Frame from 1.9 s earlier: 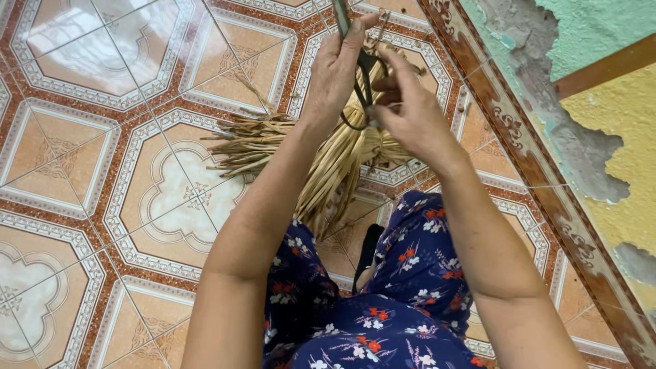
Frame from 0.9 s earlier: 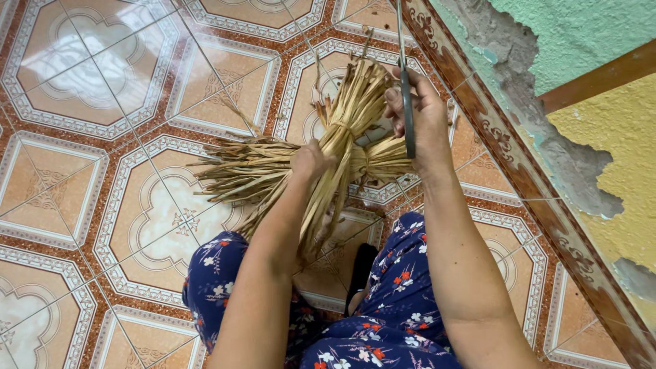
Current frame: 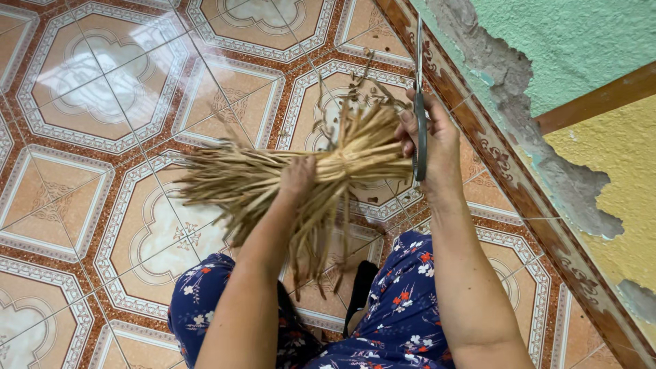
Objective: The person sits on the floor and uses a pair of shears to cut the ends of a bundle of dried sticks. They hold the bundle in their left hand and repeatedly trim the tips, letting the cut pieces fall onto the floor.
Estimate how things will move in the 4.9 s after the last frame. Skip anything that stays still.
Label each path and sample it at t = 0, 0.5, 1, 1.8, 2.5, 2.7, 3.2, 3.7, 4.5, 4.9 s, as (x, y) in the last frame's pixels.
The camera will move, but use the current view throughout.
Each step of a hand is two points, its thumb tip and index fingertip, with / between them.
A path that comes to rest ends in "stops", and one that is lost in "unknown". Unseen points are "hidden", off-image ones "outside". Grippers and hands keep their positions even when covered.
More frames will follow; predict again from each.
black-handled metal shears: (419, 103) (403, 105) (399, 120) (390, 117) (393, 115) (394, 113) (454, 125) (418, 98) (421, 132) (478, 116)
large bundle of dried stalks: (308, 174) (256, 122) (339, 195) (310, 208) (301, 201) (303, 190) (333, 199) (344, 189) (312, 166) (299, 151)
tied bundle of dark-tipped dried stalks: (261, 169) (171, 154) (163, 177) stops
thin dried binding strand: (343, 164) (272, 104) (337, 159) (299, 203) (286, 176) (284, 172) (342, 167) (347, 176) (344, 177) (381, 163)
left hand: (306, 172)/(308, 164) (257, 133)/(246, 120) (341, 166)/(341, 125) (356, 178)/(344, 135) (355, 159)/(331, 116) (358, 158)/(339, 121) (370, 176)/(354, 130) (368, 178)/(350, 133) (334, 164)/(332, 122) (317, 154)/(318, 119)
right hand: (402, 114)/(406, 97) (392, 111)/(392, 97) (370, 124)/(380, 104) (359, 129)/(377, 114) (366, 138)/(382, 117) (366, 139)/(382, 118) (400, 123)/(433, 105) (383, 120)/(424, 90) (398, 175)/(398, 136) (429, 153)/(441, 117)

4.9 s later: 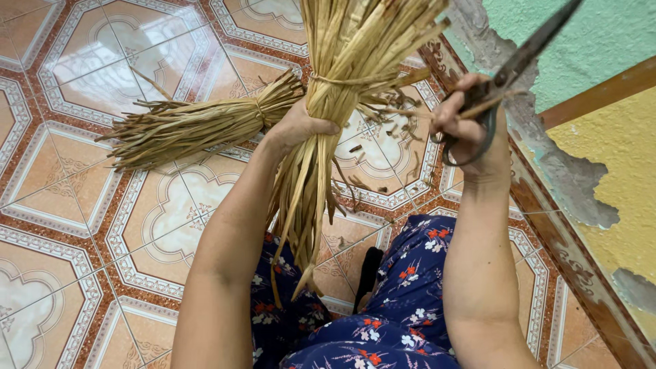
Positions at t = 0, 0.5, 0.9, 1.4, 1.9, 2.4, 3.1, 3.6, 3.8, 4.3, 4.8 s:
black-handled metal shears: (497, 87) (564, 99) (454, 94) (429, 90) (425, 93) (425, 94) (447, 85) (473, 93) (413, 115) (453, 92) (406, 135)
large bundle of dried stalks: (326, 113) (288, 106) (241, 120) (258, 175) (265, 167) (266, 169) (253, 173) stops
thin dried binding strand: (410, 111) (465, 71) (408, 113) hidden hidden hidden hidden hidden hidden hidden hidden
handful of dried stalks: hidden hidden hidden hidden hidden hidden (338, 132) (316, 143) (313, 149) (299, 129) (289, 117)
left hand: (336, 130)/(337, 98) (301, 123)/(295, 78) (260, 131)/(257, 99) (290, 187)/(269, 150) (298, 181)/(291, 134) (285, 161)/(285, 154) (359, 137)/(362, 132) (338, 148)/(345, 151) (339, 158)/(344, 155) (325, 132)/(329, 128) (319, 118)/(323, 108)
right hand: (448, 123)/(461, 89) (537, 83)/(583, 61) (434, 90)/(458, 55) (414, 101)/(427, 77) (405, 96)/(419, 66) (406, 97)/(421, 74) (409, 96)/(424, 85) (440, 108)/(464, 70) (409, 141)/(414, 95) (423, 115)/(436, 83) (384, 157)/(393, 131)

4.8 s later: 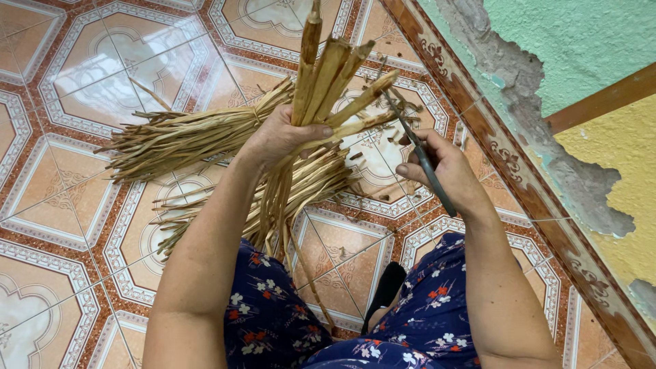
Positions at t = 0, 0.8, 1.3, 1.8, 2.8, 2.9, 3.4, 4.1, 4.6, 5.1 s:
black-handled metal shears: (418, 149) (417, 146) (446, 131) (425, 144) (418, 137) (417, 137) (416, 141) (408, 144) (426, 139) (423, 143)
handful of dried stalks: (299, 131) (308, 136) (299, 121) (302, 121) (318, 135) (316, 132) (314, 132) (322, 135) (308, 141) (311, 141)
left hand: (330, 131)/(333, 121) (334, 139)/(333, 133) (325, 123)/(328, 115) (330, 119)/(329, 115) (343, 134)/(342, 145) (344, 133)/(341, 144) (342, 132)/(339, 144) (347, 130)/(346, 129) (359, 142)/(354, 108) (360, 141)/(352, 110)
right hand: (396, 170)/(404, 144) (392, 166)/(405, 147) (421, 143)/(424, 132) (398, 164)/(409, 134) (394, 164)/(411, 128) (394, 166)/(409, 131) (394, 165)/(409, 146) (387, 163)/(402, 142) (397, 158)/(414, 125) (398, 160)/(410, 147)

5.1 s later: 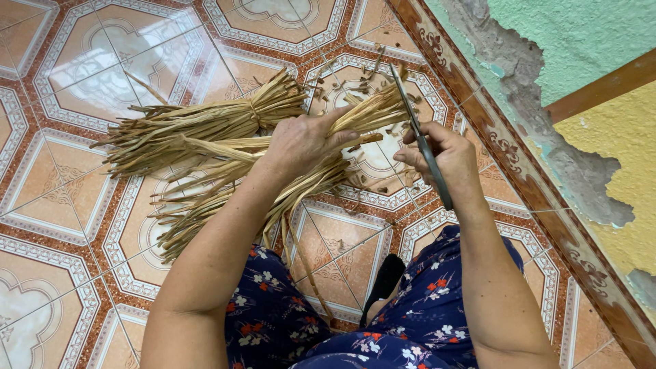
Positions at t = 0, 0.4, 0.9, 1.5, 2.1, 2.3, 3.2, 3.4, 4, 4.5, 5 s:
black-handled metal shears: (420, 138) (460, 114) (397, 137) (385, 121) (421, 108) (443, 101) (350, 146) (379, 136) (390, 133) (436, 117) (478, 113)
handful of dried stalks: (308, 138) (302, 92) (182, 65) (285, 91) (398, 167) (412, 139) (298, 114) (283, 111) (295, 113) (284, 120) (279, 114)
left hand: (357, 137)/(349, 106) (329, 101)/(315, 87) (113, 41)/(130, 18) (207, 65)/(230, 60) (404, 231)/(413, 227) (373, 195)/(424, 198) (310, 94)/(320, 84) (302, 95)/(305, 84) (319, 114)/(323, 102) (297, 96)/(317, 87) (293, 96)/(314, 92)
right hand: (396, 156)/(408, 142) (430, 118)/(439, 104) (368, 157)/(371, 137) (383, 128)/(368, 109) (402, 109)/(389, 94) (407, 103)/(410, 88) (332, 167)/(349, 137) (357, 158)/(374, 128) (368, 154)/(384, 131) (410, 126)/(420, 111) (454, 113)/(459, 100)

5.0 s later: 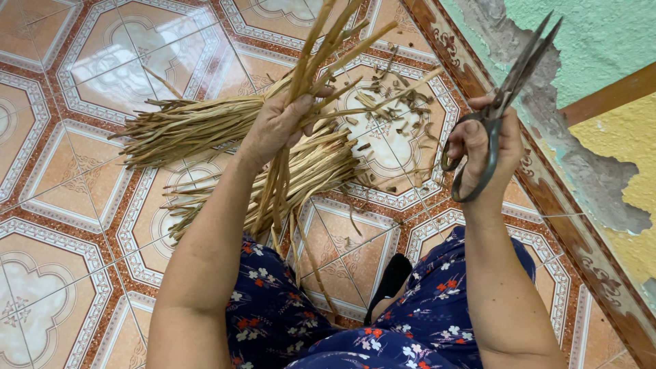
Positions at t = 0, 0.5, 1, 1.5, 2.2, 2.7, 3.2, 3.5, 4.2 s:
black-handled metal shears: (494, 118) (432, 136) (409, 125) (395, 128) (447, 109) (450, 126) (451, 124) (459, 116) (492, 107)
large bundle of dried stalks: (269, 182) (269, 182) (269, 182) (269, 182) (269, 182) (269, 182) (269, 182) (269, 182) (245, 159)
handful of dried stalks: (292, 113) (287, 115) (286, 123) (351, 147) (290, 146) (49, 283) (139, 308) (145, 299) (90, 313)
left hand: (308, 95)/(328, 92) (294, 90)/(316, 94) (295, 56)/(305, 63) (366, 99)/(373, 77) (352, 85)/(348, 100) (127, 246)/(141, 249) (186, 263)/(202, 262) (200, 264)/(187, 292) (301, 168)/(295, 135)
right hand: (470, 118)/(475, 105) (406, 150)/(416, 122) (371, 159)/(398, 113) (359, 133)/(381, 113) (446, 78)/(454, 72) (460, 88)/(445, 90) (462, 91)/(448, 90) (464, 95)/(457, 87) (506, 85)/(496, 83)

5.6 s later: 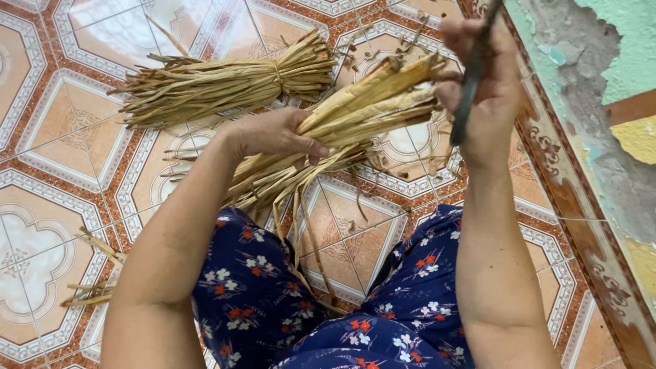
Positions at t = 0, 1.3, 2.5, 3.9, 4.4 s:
black-handled metal shears: (474, 72) (420, 117) (419, 105) (411, 113) (414, 115)
handful of dried stalks: (318, 133) (300, 95) (312, 99) (303, 90) (294, 89)
left hand: (328, 151)/(323, 150) (326, 99)/(324, 75) (333, 117)/(326, 84) (325, 92)/(328, 91) (312, 78)/(317, 91)
right hand: (432, 86)/(466, 31) (392, 139)/(405, 102) (393, 129)/(407, 107) (384, 138)/(406, 112) (388, 137)/(404, 119)

